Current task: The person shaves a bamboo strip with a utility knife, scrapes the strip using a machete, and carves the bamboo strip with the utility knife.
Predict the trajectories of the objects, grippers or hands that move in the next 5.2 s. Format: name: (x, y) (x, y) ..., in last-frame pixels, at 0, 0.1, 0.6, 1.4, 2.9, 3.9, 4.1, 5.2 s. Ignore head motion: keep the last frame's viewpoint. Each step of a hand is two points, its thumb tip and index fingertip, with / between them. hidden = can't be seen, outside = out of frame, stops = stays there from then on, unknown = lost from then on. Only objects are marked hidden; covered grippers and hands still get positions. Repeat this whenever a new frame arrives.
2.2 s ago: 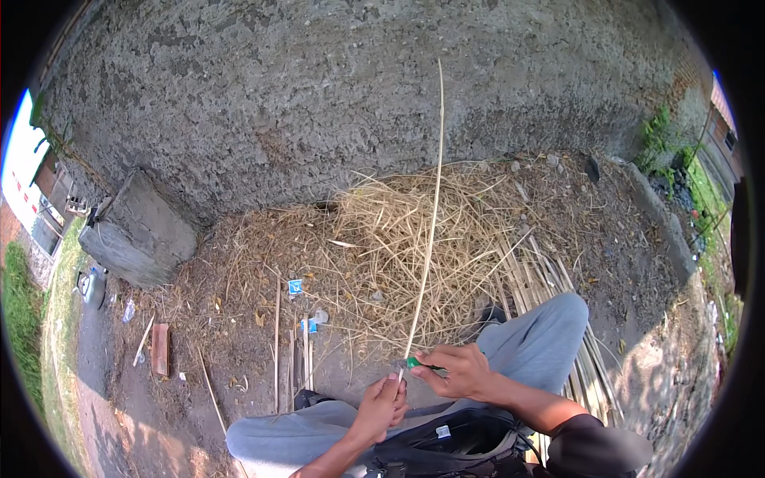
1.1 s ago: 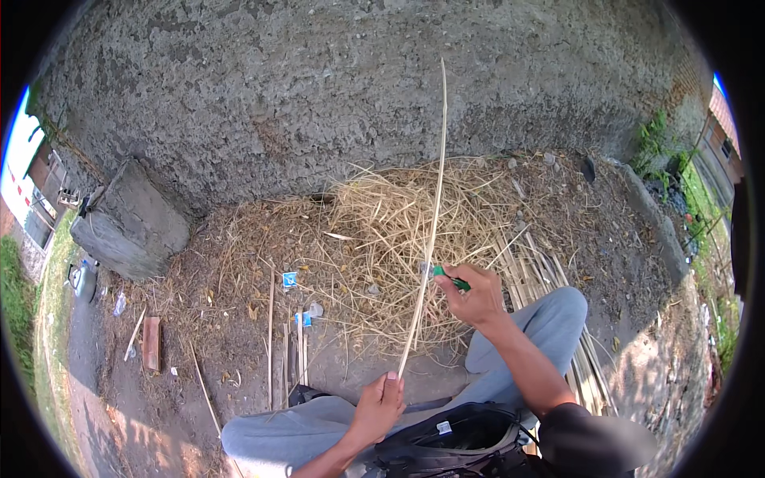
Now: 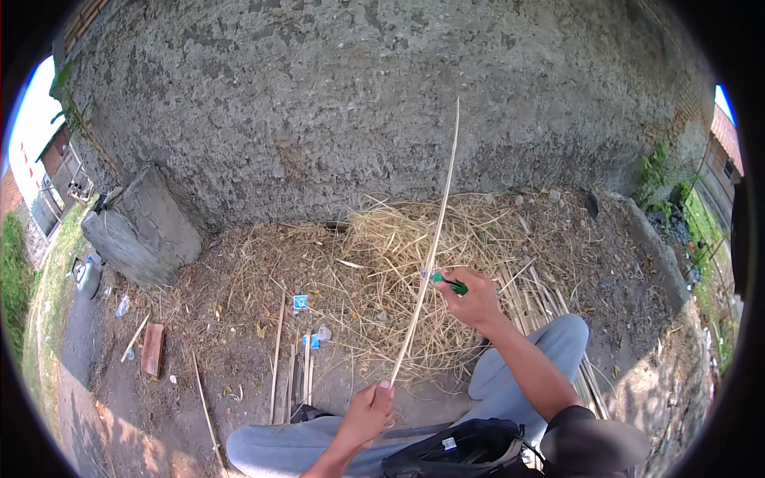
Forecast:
long bamboo strip: (428, 270) (436, 269) (450, 267) (467, 265) (468, 242) (428, 257) (429, 267) (453, 280)
green utility knife: (447, 282) (452, 284) (456, 292) (478, 274) (498, 289) (470, 317) (451, 311) (475, 257)
left hand: (386, 383)/(393, 402) (392, 384)/(398, 401) (406, 387)/(410, 405) (438, 372)/(447, 394) (448, 379)/(453, 402) (399, 384)/(402, 407) (392, 385)/(391, 408) (394, 414)/(387, 434)
right hand: (442, 285)/(450, 278) (446, 288)/(453, 285) (454, 301)/(463, 297) (478, 271)/(479, 269) (475, 287)/(483, 298) (465, 294)/(448, 296) (453, 325)/(452, 302) (478, 257)/(481, 246)

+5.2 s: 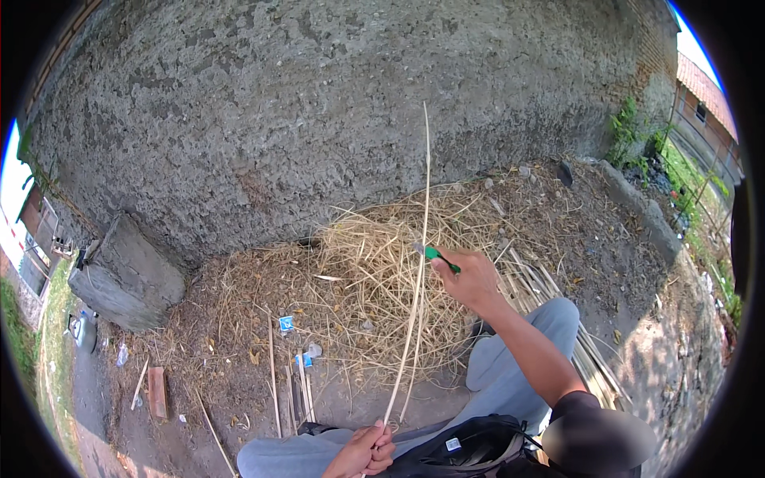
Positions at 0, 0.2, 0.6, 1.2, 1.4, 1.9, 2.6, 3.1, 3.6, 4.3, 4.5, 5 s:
long bamboo strip: (418, 284) (430, 291) (423, 291) (374, 253) (388, 265) (387, 285) (397, 299) (392, 297) (427, 248) (381, 265) (376, 270) (388, 284)
green utility knife: (438, 257) (461, 227) (479, 208) (415, 343) (406, 355) (407, 363) (411, 331) (407, 315) (455, 291) (393, 327) (387, 326) (390, 347)
left hand: (383, 425)/(379, 445) (353, 449)/(353, 466) outside (365, 414)/(378, 424) (365, 408)/(380, 419) (380, 400)/(394, 413) (391, 394)/(403, 406) (385, 397)/(397, 411) (388, 407)/(396, 422) (365, 366)/(376, 373) (364, 357)/(383, 367) (388, 378)/(378, 395)
right hand: (441, 257)/(443, 245) (459, 229)/(462, 221) (479, 211)/(482, 214) (414, 351)/(412, 334) (409, 365)/(407, 348) (407, 371)/(402, 353) (412, 337)/(411, 327) (409, 314)/(409, 305) (459, 295)/(449, 292) (374, 339)/(379, 334) (376, 339)/(384, 332) (392, 354)/(396, 341)

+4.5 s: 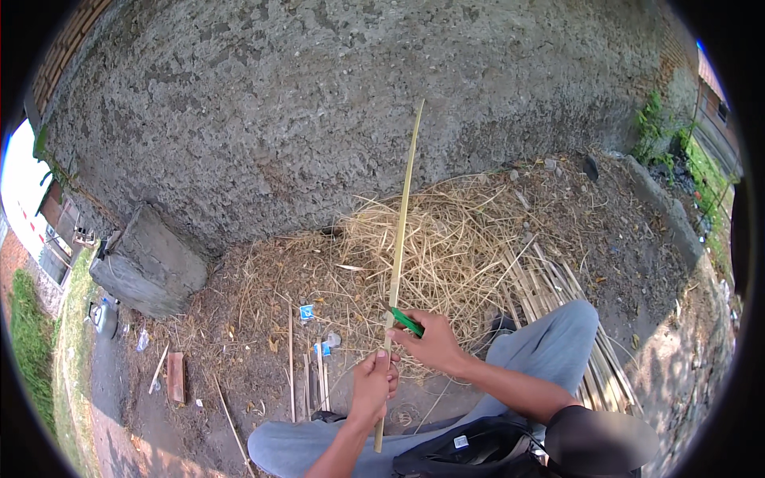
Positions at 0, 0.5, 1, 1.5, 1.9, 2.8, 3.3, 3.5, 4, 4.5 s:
long bamboo strip: (397, 263) (408, 278) (410, 284) (409, 289) (410, 286) (402, 285) (397, 286) (397, 294) (371, 285) (347, 278)
green utility knife: (405, 320) (408, 343) (421, 336) (425, 308) (428, 299) (421, 304) (418, 323) (448, 324) (480, 328) (498, 329)
left hand: (380, 351)/(398, 361) (402, 373)/(391, 390) (430, 393)/(405, 386) (439, 390)/(418, 379) (443, 386)/(421, 377) (426, 389)/(411, 386) (425, 384)/(406, 389) (415, 388)/(396, 389) (337, 423)/(336, 427) (336, 438)/(333, 432)
right hand: (393, 334)/(402, 326) (408, 349)/(413, 336) (437, 334)/(440, 331) (442, 307)/(445, 307) (444, 293)/(446, 294) (437, 305)/(437, 302) (422, 333)/(431, 327) (442, 330)/(454, 316) (567, 364)/(576, 358) (533, 320)/(542, 314)

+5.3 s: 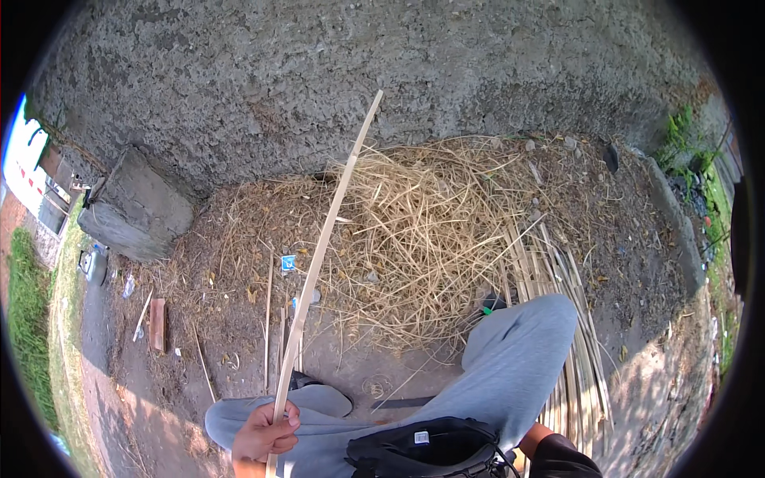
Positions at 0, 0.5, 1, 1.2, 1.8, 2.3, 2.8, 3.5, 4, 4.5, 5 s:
long bamboo strip: (314, 270) (330, 278) (327, 297) (299, 311) (160, 387) (30, 340) (204, 151) (144, 273) (129, 212) (142, 238) (111, 268)
machete with wooden handle: (406, 403) (401, 405) (542, 422) (598, 406) hidden hidden (373, 230) (337, 301) (360, 219) (354, 301) (301, 251)
left hand: (298, 422)/(293, 422) (299, 421)/(307, 424) (284, 420)/(306, 427) (249, 426)/(280, 425) (69, 397)/(120, 419) unknown
right hand: (495, 346)/(502, 342) (493, 338)/(500, 337) (543, 411)/(547, 411) (593, 388)/(594, 393) (622, 332)/(616, 324) (576, 347)/(553, 349) (421, 314)/(391, 313) (379, 348)/(379, 342) (395, 335)/(392, 342) (376, 355)/(380, 358) (358, 359)/(351, 360)

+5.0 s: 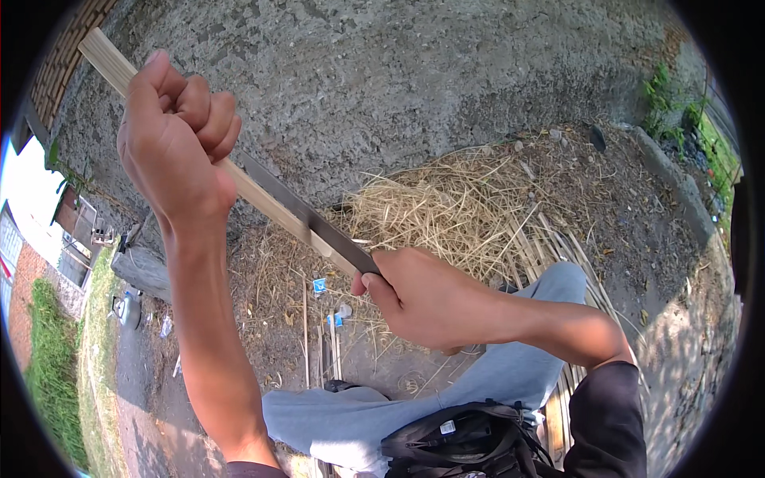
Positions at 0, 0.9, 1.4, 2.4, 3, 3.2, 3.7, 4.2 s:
long bamboo strip: (265, 203) (275, 207) (279, 210) (276, 219) (272, 228) (285, 223) (281, 230) (274, 238)
machete with wooden handle: (335, 239) (342, 245) (365, 265) (367, 273) (360, 278) (418, 315) (420, 315) (423, 320)
left hand: (163, 53)/(165, 117) (167, 42)/(167, 113) (170, 57)/(167, 124) (144, 81)/(142, 135) (136, 89)/(131, 142) (150, 73)/(144, 134) (135, 89)/(128, 145) (124, 102)/(121, 152)
right hand: (377, 286)/(374, 297) (387, 288)/(388, 300) (397, 303)/(398, 312) (395, 302)/(393, 309) (392, 308)/(391, 311) (430, 335)/(435, 335) (430, 333)/(432, 332) (432, 338)/(437, 341)

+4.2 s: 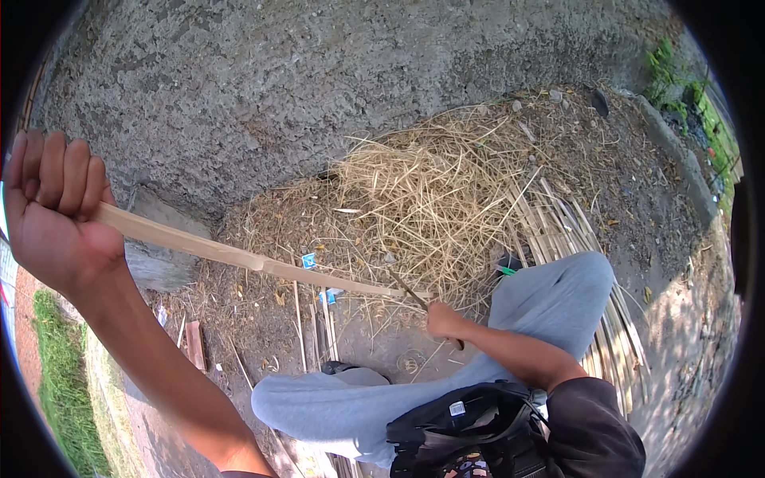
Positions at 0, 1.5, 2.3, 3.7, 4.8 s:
long bamboo strip: (221, 252) hidden (397, 271) (387, 284) (363, 231)
green utility knife: (507, 271) (507, 271) (507, 271) (507, 271) (450, 248)
machete with wooden handle: (418, 300) (448, 232) hidden hidden hidden
right hand: (428, 319)/(434, 322) (459, 268)/(462, 266) (556, 378)/(558, 386) (567, 342)/(570, 348) (425, 217)/(417, 231)

